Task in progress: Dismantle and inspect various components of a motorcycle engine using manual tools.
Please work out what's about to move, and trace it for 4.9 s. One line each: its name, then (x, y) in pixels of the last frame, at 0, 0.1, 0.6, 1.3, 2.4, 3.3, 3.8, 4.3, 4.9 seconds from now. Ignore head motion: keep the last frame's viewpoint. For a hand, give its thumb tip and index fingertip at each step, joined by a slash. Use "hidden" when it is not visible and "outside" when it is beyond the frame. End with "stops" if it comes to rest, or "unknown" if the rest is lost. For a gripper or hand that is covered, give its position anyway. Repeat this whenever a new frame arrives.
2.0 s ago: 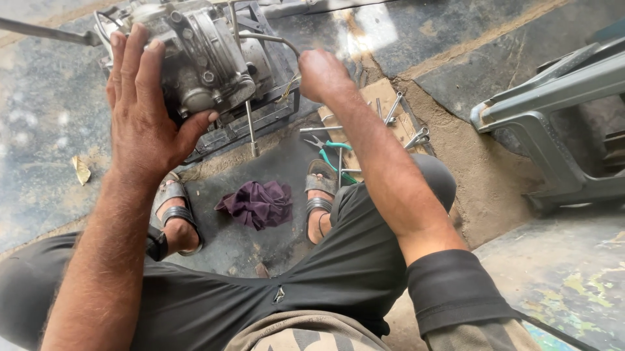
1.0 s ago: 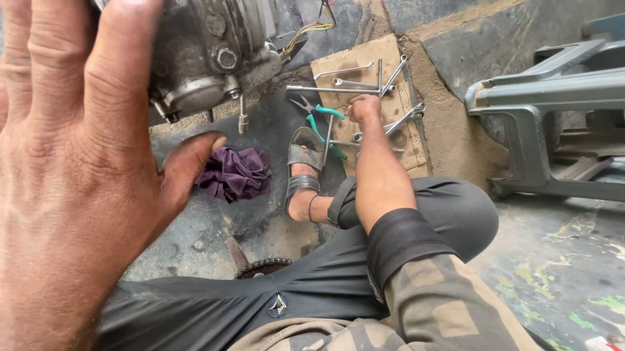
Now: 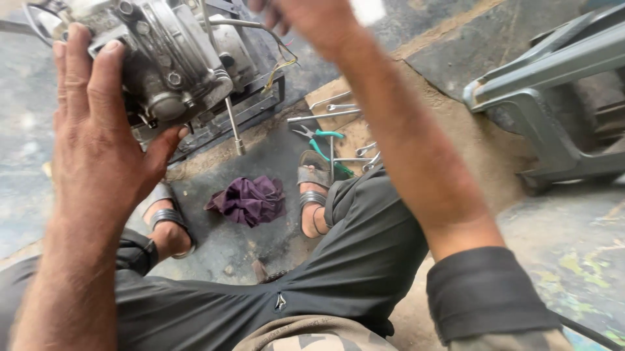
left hand: (175, 138)/(114, 60) (182, 139)/(118, 64) (188, 138)/(122, 63) (189, 144)/(126, 63) (184, 147)/(123, 67) (189, 150)/(129, 73) (190, 153)/(130, 79) (190, 148)/(131, 70) (175, 149)/(111, 66)

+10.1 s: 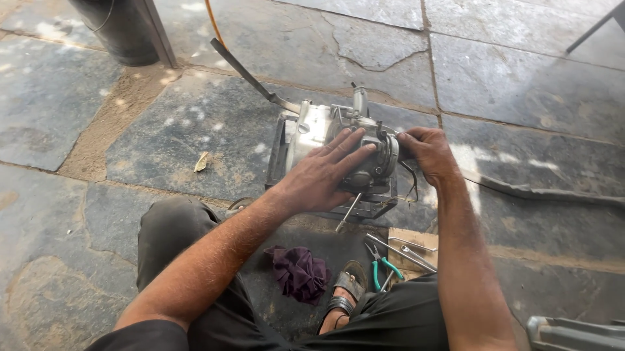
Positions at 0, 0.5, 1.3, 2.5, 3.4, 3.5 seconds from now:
small dark bolt: hidden hidden (394, 158) (443, 148) hidden hidden
left hand: (350, 201)/(370, 145) (349, 202)/(369, 146) (346, 200)/(367, 146) (341, 191)/(361, 138) stops
right hand: (401, 135)/(397, 139) (393, 142)/(394, 136) (393, 143)/(394, 140) (447, 153)/(449, 139) (430, 157)/(429, 151) (426, 157)/(421, 152)

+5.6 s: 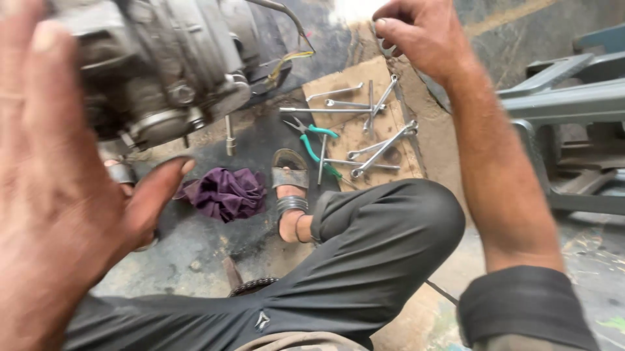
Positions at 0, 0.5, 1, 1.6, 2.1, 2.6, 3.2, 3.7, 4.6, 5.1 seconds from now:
T-handle socket wrench: (228, 119) (228, 119) (228, 99) (294, 137) hidden hidden hidden hidden hidden hidden
round metal cam cover: (205, 39) (205, 39) (205, 39) (205, 39) (205, 39) (205, 39) (205, 39) (205, 39) (205, 39) (234, 96)
left hand: (169, 165)/(37, 42) (139, 156)/outside (149, 153)/(6, 60) (173, 156)/outside outside outside/(120, 18) (147, 15)/(133, 26) (155, 20)/(146, 9) (160, 48)/(144, 3) (168, 69)/(149, 14)
right hand: (384, 20)/(378, 16) (211, 116)/(233, 95) (215, 118)/(221, 122) (287, 64)/(272, 60) (318, 51)/outside (308, 99)/(279, 65) (312, 114)/(293, 91) (311, 108)/(287, 78) (311, 111)/(303, 78) (308, 104)/(293, 69)

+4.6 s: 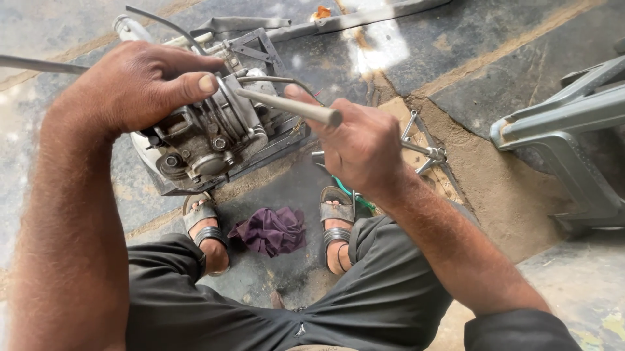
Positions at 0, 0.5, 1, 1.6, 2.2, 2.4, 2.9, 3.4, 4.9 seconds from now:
T-handle socket wrench: (361, 132) (357, 132) (406, 153) (455, 175) (443, 67) (439, 63) (394, 98) (383, 121) (330, 140)
round metal cam cover: (237, 105) (257, 113) (275, 169) (282, 192) (281, 180) (307, 172) (320, 178) (311, 227) (100, 195)
left hand: (213, 88)/(206, 65) (217, 100)/(209, 70) (278, 147)/(252, 124) (273, 185)/(255, 188) (283, 179)/(284, 173) (308, 165)/(315, 160) (318, 169)/(334, 154) (321, 221)/(323, 206) (172, 196)/(87, 180)
right hand: (307, 117)/(293, 92) (307, 114)/(289, 88) (387, 78)/(388, 99) (458, 69)/(455, 105) (428, 58)/(439, 21) (429, 46)/(432, 35) (412, 35)/(402, 33) (408, 44)/(395, 55) (311, 86)/(300, 78)

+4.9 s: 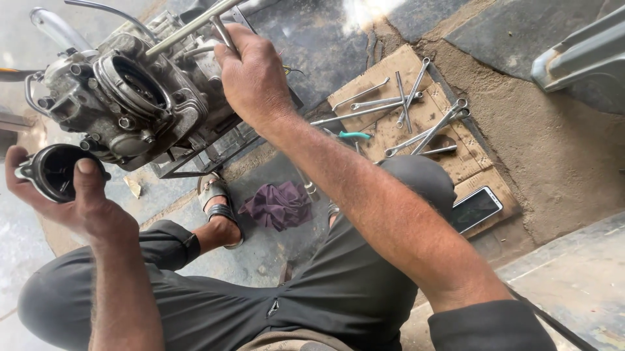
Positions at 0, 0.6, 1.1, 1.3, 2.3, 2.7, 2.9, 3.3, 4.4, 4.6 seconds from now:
T-handle socket wrench: (264, 107) (253, 125) (271, 117) (267, 123) (302, 102) (305, 74) (350, 78) (408, 78) (347, 66) (326, 82)
round metal cam cover: (62, 175) (67, 170) (77, 167) (75, 165) outside outside (170, 232) (294, 158) (328, 104) (328, 104)
left hand: (91, 173)/(23, 162) (109, 167)/(39, 151) (122, 169)/(47, 149) (120, 163)/(46, 146) outside/(16, 166) (14, 255)/(92, 166) (274, 174)/(282, 171) (328, 148)/(333, 153) (293, 171)/(293, 172) (223, 175)/(228, 176)
right hand: (220, 49)/(212, 42) (205, 59)/(199, 53) (226, 56)/(222, 46) (222, 71)/(221, 58) (265, 24)/(257, 19) outside outside outside outside outside

